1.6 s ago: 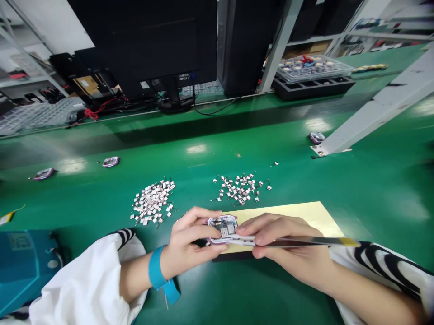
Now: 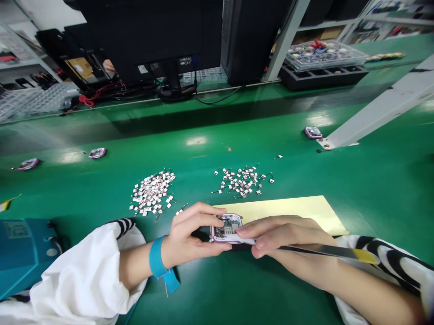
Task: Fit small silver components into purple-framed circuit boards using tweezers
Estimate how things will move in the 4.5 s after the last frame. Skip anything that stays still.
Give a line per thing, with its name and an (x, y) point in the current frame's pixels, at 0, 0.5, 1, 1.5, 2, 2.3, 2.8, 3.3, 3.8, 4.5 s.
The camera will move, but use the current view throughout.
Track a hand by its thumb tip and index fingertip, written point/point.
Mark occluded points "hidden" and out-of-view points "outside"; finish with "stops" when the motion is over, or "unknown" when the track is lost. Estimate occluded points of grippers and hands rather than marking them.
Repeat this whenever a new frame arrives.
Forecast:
purple-framed circuit board: (227, 227) (224, 228) (119, 133) (123, 144) (126, 154) stops
metal tweezers with yellow end: (298, 248) (294, 249) (278, 210) (268, 187) (246, 219) (223, 254) (213, 257) (205, 252) (251, 203) (250, 205)
small silver component: hidden hidden hidden hidden hidden (212, 199) (215, 202) (219, 205) stops
left hand: (232, 249)/(224, 226) (232, 250)/(225, 234) (141, 144)/(136, 144) (156, 167)/(157, 161) (199, 212)/(194, 214) (214, 205)/(215, 203) (225, 214)/(236, 214) (227, 214)/(235, 212) (219, 212)/(222, 202) (220, 210)/(220, 204)

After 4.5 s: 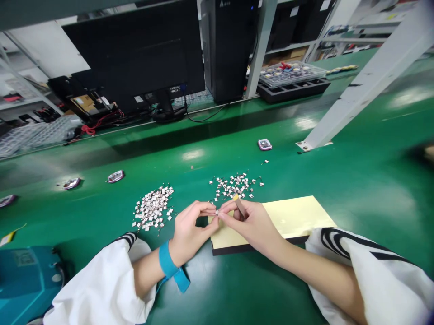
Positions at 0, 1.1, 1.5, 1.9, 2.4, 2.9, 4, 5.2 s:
metal tweezers with yellow end: (241, 209) (248, 187) (222, 251) (218, 260) (227, 227) (228, 225) (236, 220) (256, 199)
small silver component: hidden hidden hidden hidden (196, 215) (202, 220) hidden (228, 201)
small silver component: hidden hidden hidden hidden hidden (201, 223) hidden (223, 241)
left hand: (216, 217)/(216, 211) (182, 220)/(193, 214) (182, 222)/(193, 224) (182, 215)/(192, 214) (197, 212)/(205, 213) (202, 217)/(204, 219) (221, 233)/(216, 212) (227, 204)/(227, 197)
right hand: (220, 214)/(221, 218) (237, 195)/(239, 193) (217, 258)/(211, 244) (222, 255)/(212, 245) (222, 234)/(226, 243) (222, 227)/(231, 235) (217, 225)/(219, 207) (232, 201)/(231, 204)

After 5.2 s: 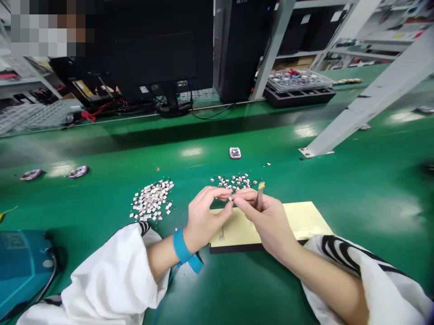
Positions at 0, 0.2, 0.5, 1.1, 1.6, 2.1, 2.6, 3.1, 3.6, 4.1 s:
metal tweezers with yellow end: (260, 199) (258, 200) (260, 201) (264, 194) (255, 186) (221, 249) (213, 254) (235, 211) (234, 212) (239, 206)
small silver component: (222, 237) (222, 237) (222, 237) (222, 237) (222, 237) (219, 230) (217, 223) (215, 215) stops
left hand: (229, 202)/(230, 195) (229, 201)/(230, 193) (230, 202)/(231, 194) (230, 203)/(229, 198) (229, 221)/(228, 214) (214, 219)/(220, 219) (218, 218)/(227, 214) (213, 217)/(217, 203) (213, 218)/(218, 205) (216, 220)/(218, 210)
right hand: (235, 199)/(233, 202) (234, 199)/(233, 203) (234, 200)/(234, 205) (236, 198)/(249, 205) (238, 192)/(243, 191) (218, 246)/(211, 241) (219, 251)/(214, 249) (220, 215)/(219, 218) (218, 218)/(217, 221) (216, 220)/(226, 222)

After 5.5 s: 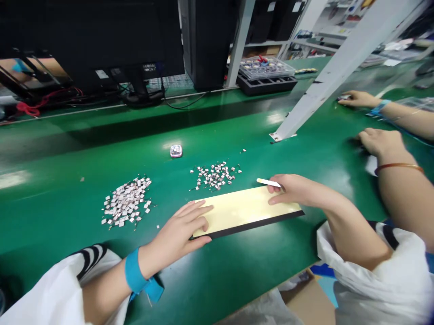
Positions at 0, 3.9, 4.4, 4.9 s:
metal tweezers with yellow end: (270, 183) (260, 157) (258, 158) (262, 138)
yellow backing sheet: (241, 209) (253, 144) (240, 170) (278, 230)
black foam strip: (250, 226) (234, 164) (246, 158) (262, 150)
right hand: (270, 200)/(273, 194) (242, 159)/(243, 161) (244, 163)/(245, 161) (263, 155)/(248, 130)

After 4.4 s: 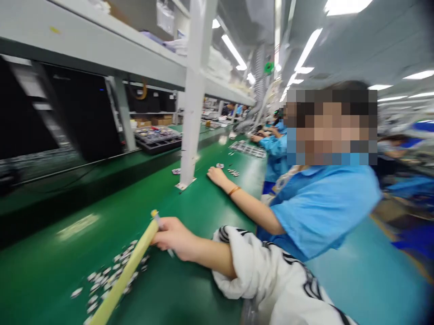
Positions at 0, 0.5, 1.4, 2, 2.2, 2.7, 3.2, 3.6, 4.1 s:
metal tweezers with yellow end: (161, 229) (142, 225) (99, 315) (132, 255) (158, 226) (182, 211) (164, 279) outside (170, 287)
yellow backing sheet: (125, 275) outside hidden outside outside outside outside outside outside
black foam strip: (138, 247) (147, 234) (130, 256) (110, 283) (124, 254) (150, 222) (125, 307) (98, 324) outside
right hand: (146, 244)/(150, 238) (148, 242)/(125, 223) (141, 302)/(99, 323) (118, 291)/(126, 297) (130, 243)/(143, 245) (169, 199)/(174, 203) (138, 295)/(139, 309) outside (139, 292)/(127, 276)

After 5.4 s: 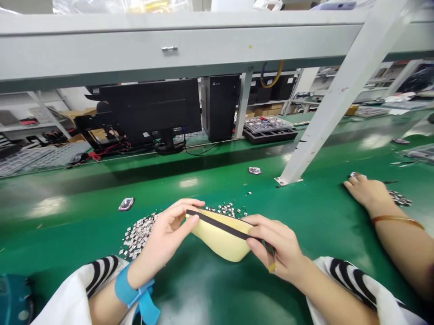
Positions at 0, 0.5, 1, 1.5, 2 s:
metal tweezers with yellow end: (271, 257) (267, 250) (268, 247) (269, 242) (270, 224)
yellow backing sheet: (222, 238) (223, 225) (220, 221) (219, 227) (220, 233)
black foam strip: (218, 225) (219, 220) (217, 216) (217, 215) (222, 222)
left hand: (199, 214)/(202, 219) (201, 215)/(203, 215) (201, 214)/(198, 199) (204, 217)/(208, 213) (200, 215)/(206, 216)
right hand: (250, 237)/(248, 243) (248, 229)/(240, 227) (248, 225)/(239, 223) (246, 222)/(239, 225) (250, 222)/(233, 213)

